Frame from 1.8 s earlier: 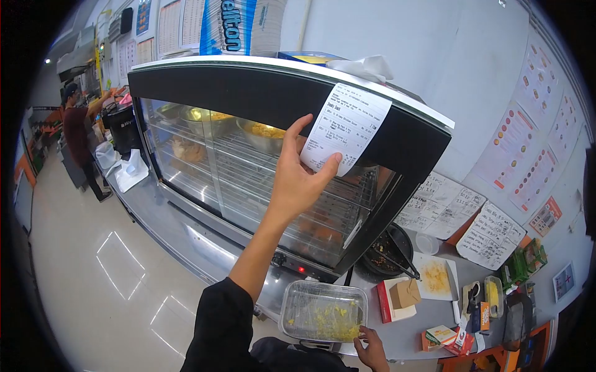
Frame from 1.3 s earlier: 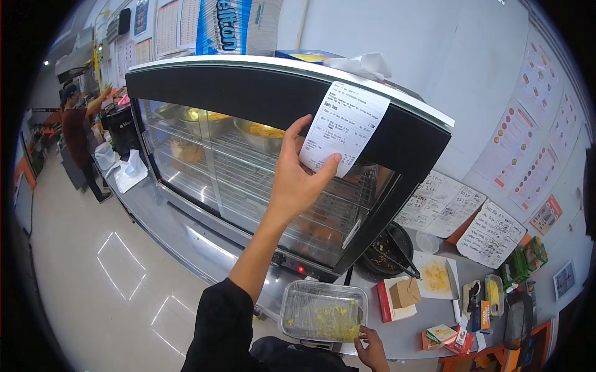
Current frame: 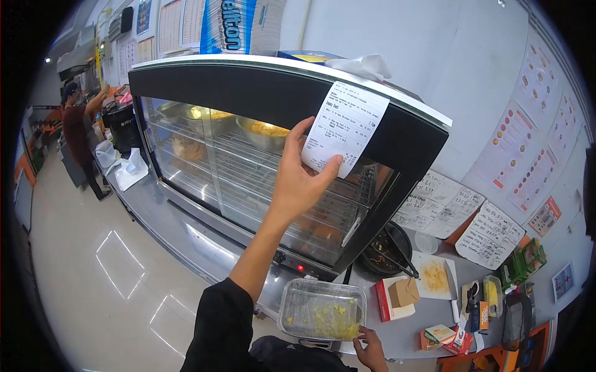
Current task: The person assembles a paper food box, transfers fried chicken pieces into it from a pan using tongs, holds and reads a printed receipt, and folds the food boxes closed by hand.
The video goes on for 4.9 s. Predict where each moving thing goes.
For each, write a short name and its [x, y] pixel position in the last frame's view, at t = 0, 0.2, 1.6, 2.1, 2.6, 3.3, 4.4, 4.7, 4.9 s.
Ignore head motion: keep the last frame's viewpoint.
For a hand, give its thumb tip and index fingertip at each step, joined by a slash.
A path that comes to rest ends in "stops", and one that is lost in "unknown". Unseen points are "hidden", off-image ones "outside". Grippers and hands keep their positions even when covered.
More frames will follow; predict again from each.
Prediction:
left hand: [341, 159]/[311, 121] [342, 160]/[313, 123] [346, 166]/[327, 137] [344, 166]/[324, 136] stops

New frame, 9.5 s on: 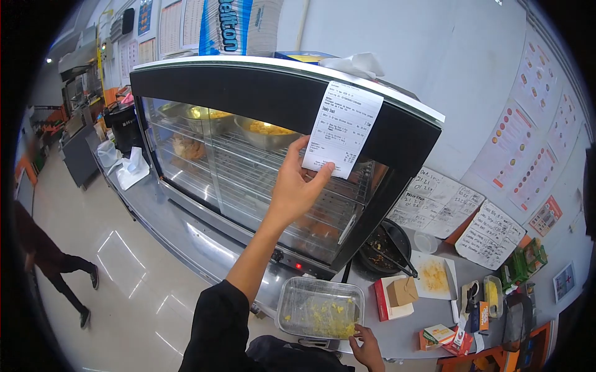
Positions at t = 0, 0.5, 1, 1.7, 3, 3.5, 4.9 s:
printed paper receipt: [343, 129] [341, 129] [322, 122] [419, 138] [419, 138] [419, 138] hidden
left hand: [332, 166]/[312, 140] [331, 167]/[311, 141] [324, 170]/[304, 144] [375, 309]/[365, 309] [441, 335]/[440, 321] [435, 332]/[431, 324] [431, 332]/[421, 329]
right hand: [350, 339]/[355, 326] [349, 339]/[355, 326] [353, 339]/[359, 327] [393, 362]/[398, 353] [461, 349]/[470, 333] [464, 344]/[471, 328] [445, 334]/[445, 325]

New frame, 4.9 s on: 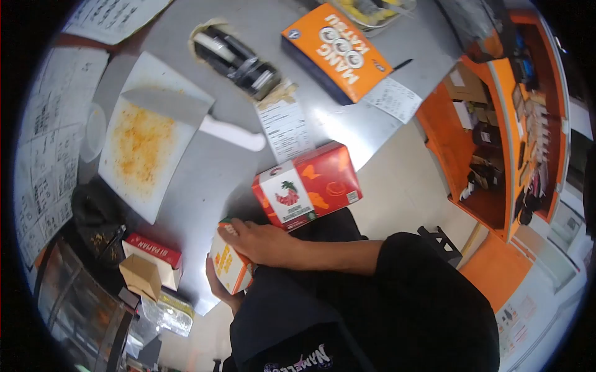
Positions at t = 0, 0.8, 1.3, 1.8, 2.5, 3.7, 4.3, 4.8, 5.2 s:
white and orange paper food box: [231, 258] [235, 259] [221, 248] [234, 255] [230, 255] stops
left hand: [217, 267]/[210, 257] [227, 270]/[209, 261] [226, 278]/[224, 272] [204, 271]/[206, 240] [210, 273]/[205, 248] [228, 267]/[206, 246] [224, 267]/[207, 253] stops
right hand: [242, 248]/[224, 227] [251, 253]/[246, 228] [232, 248]/[230, 225] [252, 286]/[241, 251] [245, 269]/[246, 251] [235, 261]/[234, 240] [235, 263]/[234, 242] stops

